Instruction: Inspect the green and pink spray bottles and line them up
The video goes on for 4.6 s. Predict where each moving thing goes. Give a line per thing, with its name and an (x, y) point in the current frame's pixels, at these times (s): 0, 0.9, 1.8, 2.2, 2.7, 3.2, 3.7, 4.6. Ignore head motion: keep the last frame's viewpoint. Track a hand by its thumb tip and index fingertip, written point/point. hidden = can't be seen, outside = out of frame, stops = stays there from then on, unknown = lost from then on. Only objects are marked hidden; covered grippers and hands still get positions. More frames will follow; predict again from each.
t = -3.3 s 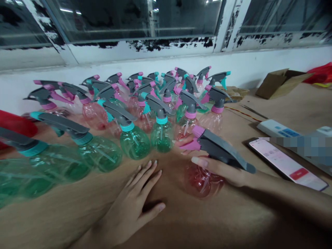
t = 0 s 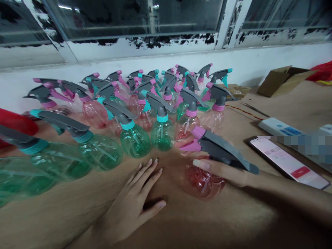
pink spray bottle: (209, 166) (209, 167) (208, 167) (216, 172) (253, 137) (244, 113) (238, 110) (242, 115)
left hand: (163, 201)/(163, 170) (163, 200)/(164, 170) (163, 200)/(164, 170) (162, 196)/(162, 170) (186, 190)/(191, 177) (217, 178)/(228, 171) (224, 173)/(237, 166) (130, 215)/(137, 197)
right hand: (193, 165)/(177, 141) (193, 164)/(186, 157) (195, 182)/(200, 174) (208, 188)/(203, 168) (249, 143)/(250, 139) (240, 112)/(239, 109) (236, 111)/(237, 100) (137, 212)/(133, 193)

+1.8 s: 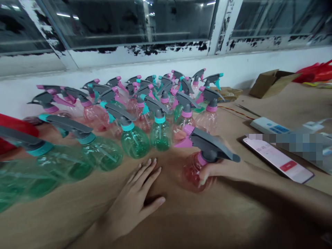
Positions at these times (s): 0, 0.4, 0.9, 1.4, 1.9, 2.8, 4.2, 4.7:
pink spray bottle: (201, 161) (207, 165) (242, 135) (236, 113) (230, 110) (232, 115) stops
left hand: (163, 197)/(163, 169) (161, 193)/(161, 169) (184, 186)/(188, 174) (213, 174)/(223, 167) (219, 170)/(231, 163) (131, 211)/(138, 195) outside (105, 224)/(84, 201)
right hand: (190, 175)/(195, 169) (202, 181)/(198, 164) (240, 141)/(242, 137) (232, 113)/(231, 109) (228, 111)/(229, 102) (138, 207)/(134, 189) outside (128, 242)/(133, 183)

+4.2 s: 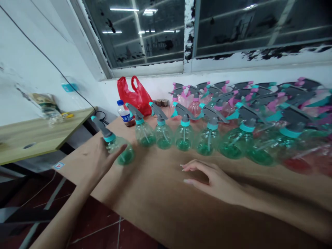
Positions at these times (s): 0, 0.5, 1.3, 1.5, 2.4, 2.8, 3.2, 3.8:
green spray bottle: (117, 145) (266, 181) outside outside outside outside outside outside
left hand: (126, 145)/(113, 144) (227, 183)/(210, 159) outside outside (273, 191)/(278, 171) (273, 191)/(278, 173) (272, 191)/(276, 173) (272, 191)/(275, 175)
right hand: (188, 182)/(185, 173) (271, 208)/(255, 168) outside outside outside outside outside outside

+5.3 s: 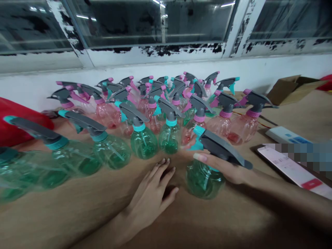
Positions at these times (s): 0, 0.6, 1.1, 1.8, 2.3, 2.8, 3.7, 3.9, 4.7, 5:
right hand: (195, 156)/(185, 157) (194, 159)/(181, 140) (195, 159)/(181, 140) (195, 161)/(187, 145) (192, 161)/(189, 155) (191, 169)/(181, 144) (191, 168)/(182, 148) (191, 164)/(185, 157) unknown

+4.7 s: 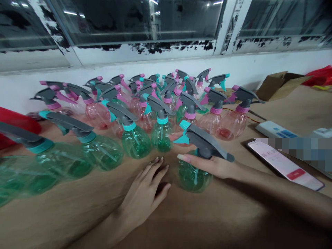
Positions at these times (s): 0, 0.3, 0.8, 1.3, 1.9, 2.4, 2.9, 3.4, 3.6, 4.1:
green spray bottle: (197, 159) (198, 158) (198, 159) (197, 158) (201, 158) (210, 166) hidden hidden hidden outside
left hand: (168, 184)/(169, 167) (168, 184)/(169, 167) (168, 183)/(169, 167) (168, 184)/(169, 167) (168, 183)/(169, 166) (177, 190)/(173, 162) (166, 223)/(148, 184) outside outside outside

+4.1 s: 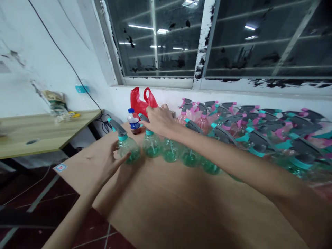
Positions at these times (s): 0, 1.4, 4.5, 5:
green spray bottle: (126, 144) (134, 136) stops
green spray bottle: (150, 139) (183, 188) outside outside
left hand: (129, 152)/(122, 141) (188, 211)/(179, 176) (285, 236)/(277, 202) (287, 237)/(279, 204)
right hand: (142, 120)/(148, 115) (185, 173)/(177, 163) outside/(330, 173) unknown

